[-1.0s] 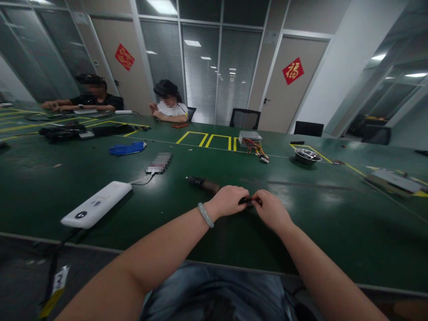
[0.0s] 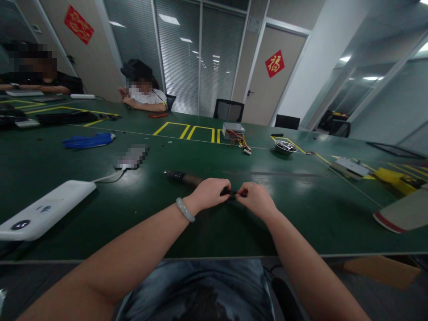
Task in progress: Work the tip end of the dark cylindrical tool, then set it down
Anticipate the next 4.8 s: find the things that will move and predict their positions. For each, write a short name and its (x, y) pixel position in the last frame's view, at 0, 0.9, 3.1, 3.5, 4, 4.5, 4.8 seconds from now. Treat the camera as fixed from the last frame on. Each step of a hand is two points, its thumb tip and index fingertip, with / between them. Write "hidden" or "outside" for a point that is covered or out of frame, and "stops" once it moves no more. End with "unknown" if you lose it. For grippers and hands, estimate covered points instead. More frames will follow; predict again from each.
dark cylindrical corded electric screwdriver: (197, 183) (198, 183) (313, 189) (313, 189) (313, 189) (310, 185) (309, 184)
left hand: (230, 197)/(229, 191) (230, 196)/(229, 192) (230, 201)/(231, 186) (226, 205)/(239, 195) (231, 207)/(240, 197) (231, 207)/(239, 195) unknown
right hand: (239, 196)/(240, 197) (238, 197)/(239, 198) (293, 189)/(297, 178) (210, 198)/(203, 191) (228, 191)/(223, 182) unknown

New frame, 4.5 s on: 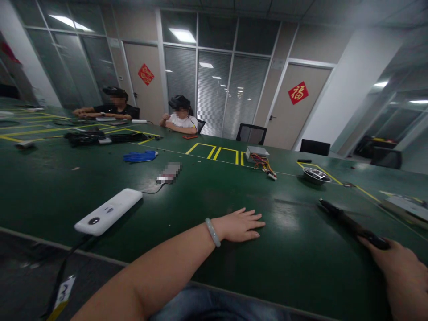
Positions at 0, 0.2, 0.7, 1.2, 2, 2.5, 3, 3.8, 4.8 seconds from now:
dark cylindrical corded electric screwdriver: (355, 226) (353, 224) (262, 210) (233, 209) (232, 209) (230, 205) (218, 204) stops

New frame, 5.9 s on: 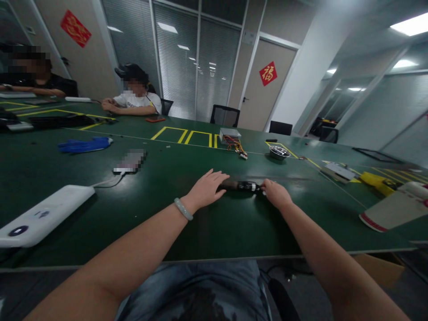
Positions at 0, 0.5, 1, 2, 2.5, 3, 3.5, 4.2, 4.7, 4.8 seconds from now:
dark cylindrical corded electric screwdriver: (229, 185) (309, 194) (310, 193) (310, 193) (310, 193) (310, 192) (310, 192) (260, 187) (196, 189) (196, 189)
left hand: (226, 191)/(230, 177) (227, 196)/(225, 182) (227, 197)/(224, 184) (222, 203)/(228, 189) unknown
right hand: (264, 188)/(264, 188) (346, 216)/(344, 218) (277, 189)/(285, 183) (212, 206)/(205, 188) (290, 188)/(280, 181) (311, 189)/(319, 192) (305, 192)/(315, 193) (262, 190)/(264, 185) (214, 191)/(213, 179) (221, 191)/(223, 177)

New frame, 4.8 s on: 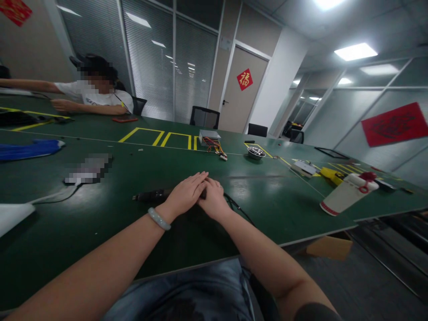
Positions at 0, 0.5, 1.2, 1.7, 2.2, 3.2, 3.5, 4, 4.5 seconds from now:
dark cylindrical corded electric screwdriver: (172, 194) (172, 195) (175, 196) (175, 197) (175, 197) (211, 188) (280, 187) (287, 189) (282, 186)
left hand: (205, 186)/(209, 175) (209, 198)/(211, 191) (214, 202)/(214, 199) (216, 203)/(215, 200) (215, 202)/(214, 200) (215, 201)/(220, 188) (216, 204)/(216, 190) unknown
right hand: (200, 194)/(202, 179) (232, 196)/(233, 198) (226, 199)/(226, 198) (222, 200)/(223, 200) (221, 200)/(221, 200) (246, 186)/(246, 186) (307, 205)/(309, 208) (292, 193)/(299, 190) (181, 208)/(172, 202)

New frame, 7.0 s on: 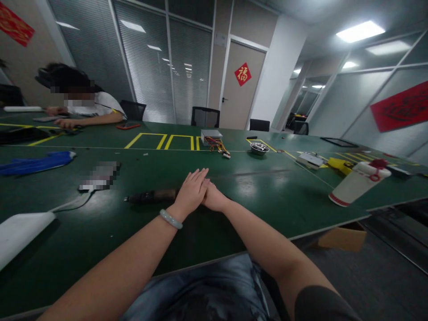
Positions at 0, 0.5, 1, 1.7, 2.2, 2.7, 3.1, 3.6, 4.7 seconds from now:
left hand: (207, 181)/(209, 171) (204, 197)/(208, 189) stops
right hand: (196, 197)/(192, 182) (220, 207)/(223, 204) (220, 183)/(222, 183) (214, 194)/(215, 193) (212, 192)/(213, 193) (211, 193)/(210, 192) stops

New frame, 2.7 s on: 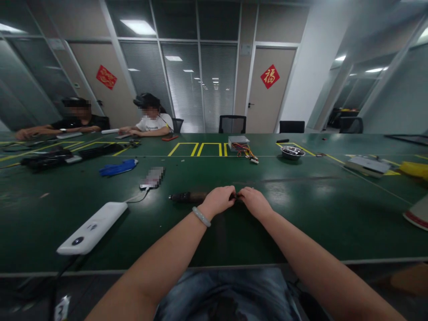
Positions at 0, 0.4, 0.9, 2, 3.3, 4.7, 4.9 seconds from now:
dark cylindrical corded electric screwdriver: (201, 196) (200, 197) (200, 197) hidden (308, 192) (235, 201) (228, 199)

